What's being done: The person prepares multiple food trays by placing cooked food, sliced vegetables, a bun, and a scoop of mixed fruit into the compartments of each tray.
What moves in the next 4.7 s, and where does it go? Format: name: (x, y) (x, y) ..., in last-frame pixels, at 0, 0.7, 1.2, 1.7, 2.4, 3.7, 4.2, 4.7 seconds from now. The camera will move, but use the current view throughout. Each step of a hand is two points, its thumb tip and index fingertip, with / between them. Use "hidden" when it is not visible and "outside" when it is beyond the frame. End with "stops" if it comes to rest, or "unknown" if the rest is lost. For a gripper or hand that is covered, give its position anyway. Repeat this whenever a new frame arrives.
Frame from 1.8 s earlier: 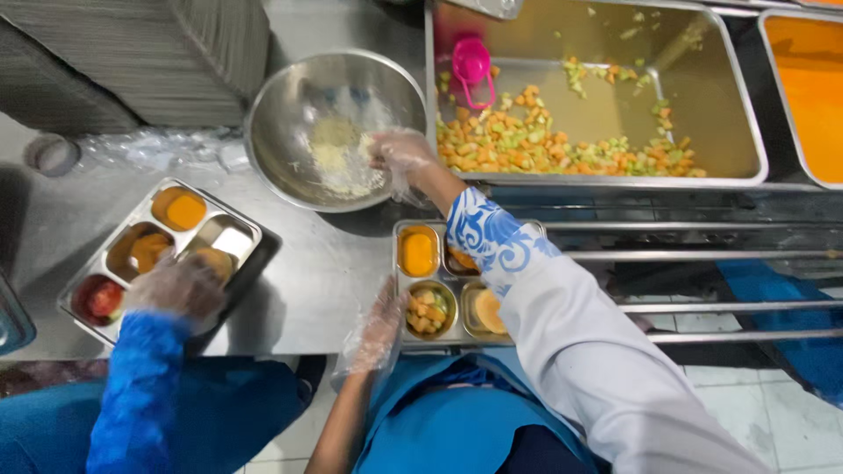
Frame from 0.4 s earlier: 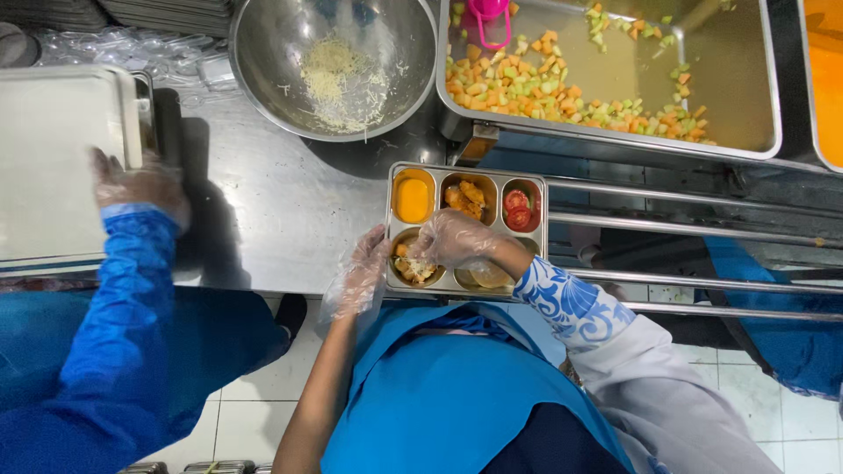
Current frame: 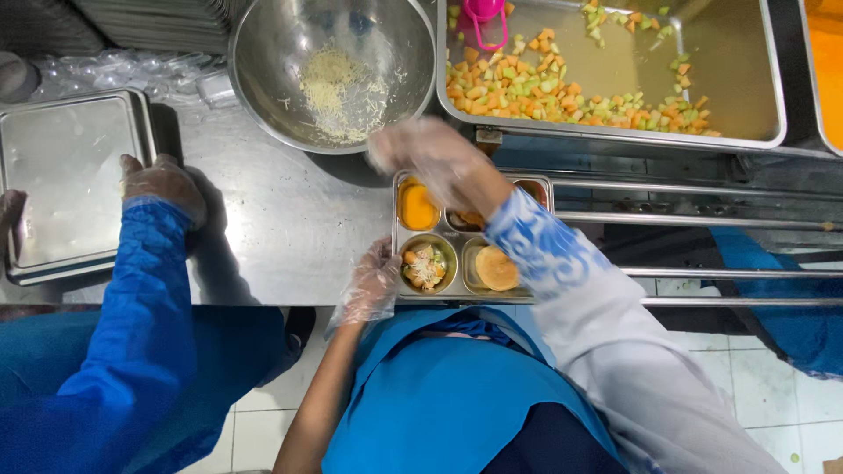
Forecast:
steel compartment food tray: (472, 237) (329, 238) (327, 229) stops
steel compartment food tray: hidden outside outside outside outside (554, 240) (525, 232) (553, 237)
pink plastic scoop: (485, 11) (485, 11) (485, 11) (485, 11) (485, 11) (485, 11) (477, 0) (495, 82)
left hand: (400, 256)/(398, 239) (254, 269)/(234, 264) (533, 260)/(509, 215) (540, 269)/(514, 229) (537, 272)/(512, 230) (485, 266)/(467, 243) (472, 244)/(462, 232) (479, 254)/(468, 236)
right hand: (379, 142)/(392, 151) (573, 196)/(566, 184) (554, 259)/(584, 213) (563, 261)/(592, 222) (569, 262)/(601, 224) (563, 32)/(567, 50) (486, 13)/(491, 18) (508, 90)/(504, 91)

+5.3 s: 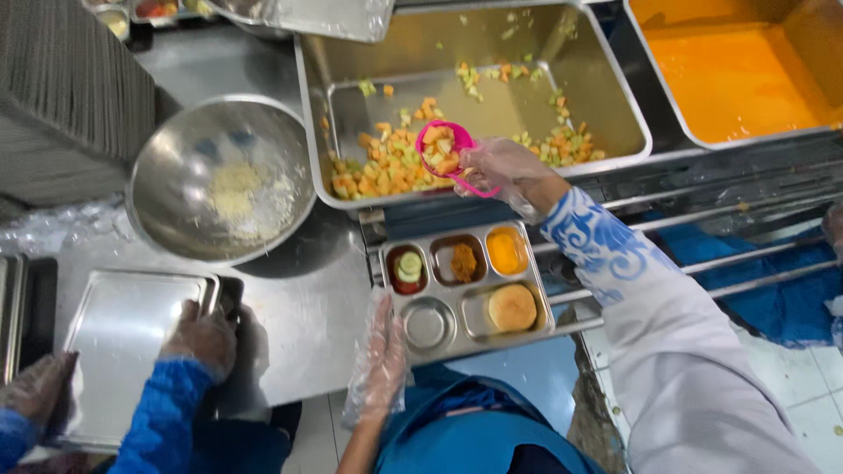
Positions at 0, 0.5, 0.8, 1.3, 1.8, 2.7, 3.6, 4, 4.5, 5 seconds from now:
steel compartment food tray: (464, 292) (468, 300) (466, 301) (457, 298) (461, 300) (468, 322) (266, 323) (190, 307) (152, 306) (231, 324)
pink plastic scoop: (444, 149) (435, 294) (447, 263) (439, 266) (438, 289) (361, 92) stops
left hand: (401, 327)/(385, 298) (418, 350)/(406, 309) (422, 349)/(417, 319) (414, 337)/(409, 306) (437, 342)/(429, 299) (418, 347)/(408, 323) (262, 351)/(243, 337) (247, 353)/(235, 335) (237, 352)/(233, 334) (252, 357)/(241, 343)
right hand: (465, 159)/(456, 161) (449, 313)/(442, 296) (457, 292)/(451, 278) (445, 287)/(436, 273) (449, 311)/(443, 288) (471, 234)/(448, 196) (342, 276)/(368, 273) (249, 204)/(246, 209) (278, 230)/(282, 231) (245, 283)/(250, 280)

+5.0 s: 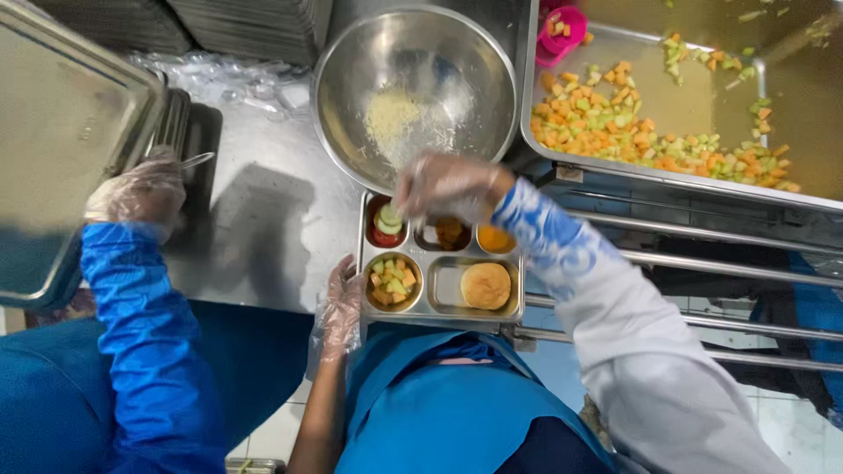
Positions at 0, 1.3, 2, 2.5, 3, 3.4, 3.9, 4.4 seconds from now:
steel compartment food tray: (441, 258) outside outside outside outside outside hidden hidden
steel compartment food tray: hidden outside outside outside outside outside (794, 306) (617, 231)
left hand: (361, 277)/(350, 259) (600, 312)/(578, 263) (591, 311)/(568, 266) (582, 309)/(563, 266) (585, 313)/(566, 268) (612, 315)/(593, 274) (548, 296)/(510, 256) (497, 267)/(465, 237)
right hand: (408, 209)/(406, 206) (621, 307)/(654, 273) (623, 312)/(653, 276) (622, 311)/(655, 276) (640, 308)/(670, 282) (757, 323)/(785, 328) (656, 155)/(652, 157) (543, 60)/(550, 69)

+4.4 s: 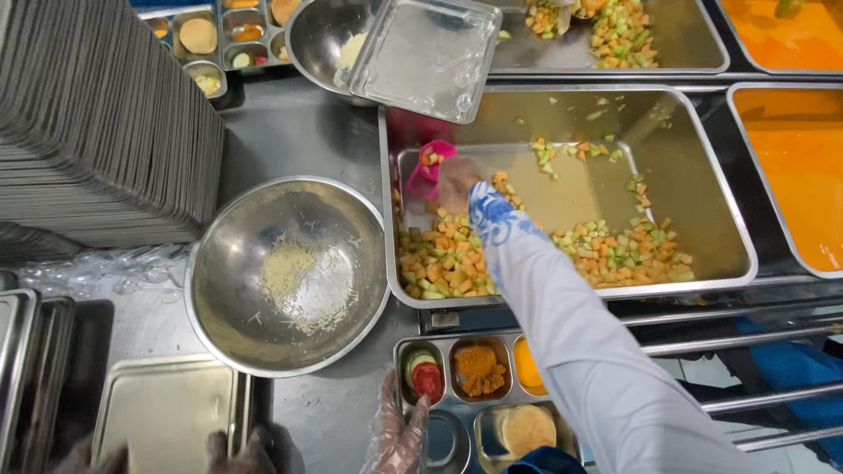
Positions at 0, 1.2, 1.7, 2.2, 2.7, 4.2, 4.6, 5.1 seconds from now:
steel compartment food tray: (481, 402) (517, 432) (535, 472) outside outside (309, 450) (304, 459) (291, 457)
pink plastic scoop: (433, 162) (495, 246) (517, 273) (457, 418) (501, 323) (470, 208) stops
left hand: (425, 402)/(391, 372) (433, 416)/(411, 385) (422, 431)/(410, 399) (428, 447)/(417, 416) (438, 454)/(430, 426) (282, 443)/(277, 419) (273, 448)/(273, 426) (217, 459)/(211, 446)
right hand: (433, 183)/(443, 188) (537, 259)/(533, 262) (577, 284)/(546, 308) (488, 467)/(490, 451) (551, 363)/(536, 382) (321, 318)/(327, 311) (286, 417)/(286, 407) (346, 418)/(338, 404)

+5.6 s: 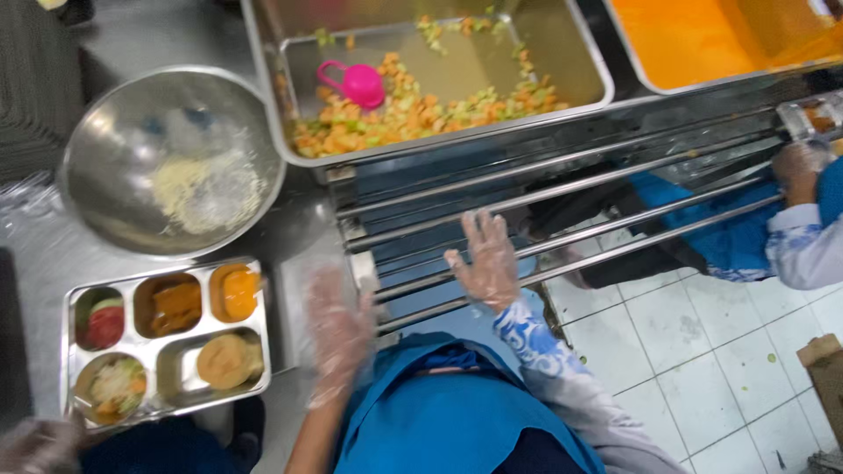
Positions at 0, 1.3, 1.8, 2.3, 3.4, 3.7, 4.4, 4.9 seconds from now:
steel compartment food tray: (814, 118) (814, 118) (814, 118) (814, 118) (648, 191) (514, 228) (428, 258) (428, 259)
pink plastic scoop: (361, 86) (361, 86) (361, 86) (361, 86) (361, 86) (361, 86) (348, 76) (385, 101)
left hand: (366, 297)/(333, 265) (432, 284)/(401, 254) (431, 285)/(400, 255) (430, 283)/(400, 255) (417, 278)/(395, 254) (414, 281)/(388, 255) (361, 267)/(340, 251) (364, 279)/(344, 265)
right hand: (447, 254)/(469, 213) (455, 271)/(480, 225) (455, 270)/(479, 227) (458, 270)/(480, 227) (587, 225)/(616, 221) (469, 248)/(473, 250) (356, 78)/(367, 82) (390, 113)/(385, 115)

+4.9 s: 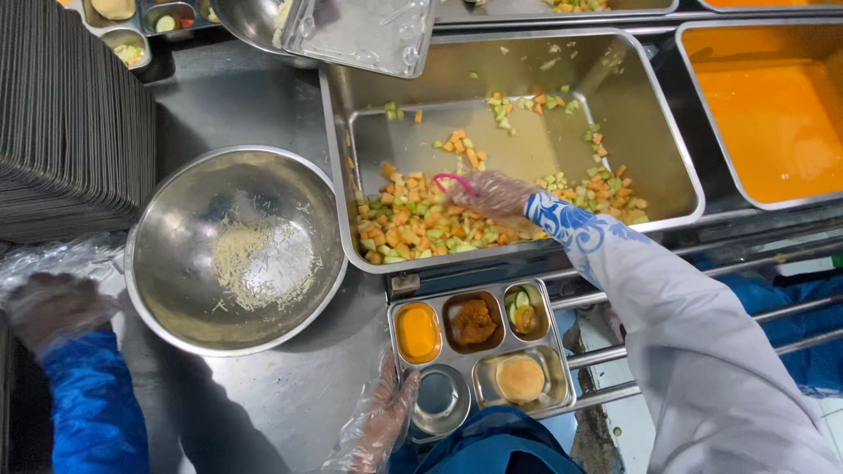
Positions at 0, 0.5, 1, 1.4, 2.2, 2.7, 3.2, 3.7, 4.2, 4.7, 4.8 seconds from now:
steel compartment food tray: (479, 358) (492, 384) (491, 400) (482, 390) (474, 382) (498, 414) (502, 423) (494, 409) (431, 378) (319, 399) (310, 400)
pink plastic scoop: (450, 184) (485, 171) (448, 356) (485, 237) (449, 195) (463, 290) (468, 271) (492, 171) (499, 161) stops
left hand: (413, 385)/(390, 357) (418, 385)/(390, 353) (427, 412)/(396, 371) (430, 416)/(397, 374) (418, 405)/(387, 361) (444, 437)/(407, 391) (454, 445)/(427, 396) (427, 404)/(400, 373) (369, 391)/(365, 376) (278, 414)/(270, 402) (271, 410)/(266, 396)
right hand: (456, 201)/(449, 198) (501, 176)/(491, 128) (452, 402)/(428, 379) (492, 265)/(495, 222) (448, 218)/(431, 154) (481, 343)/(476, 268) (484, 344)/(470, 312) (514, 234)/(510, 207) (337, 290)/(326, 277) (249, 268)/(255, 268) (267, 260)/(275, 261)

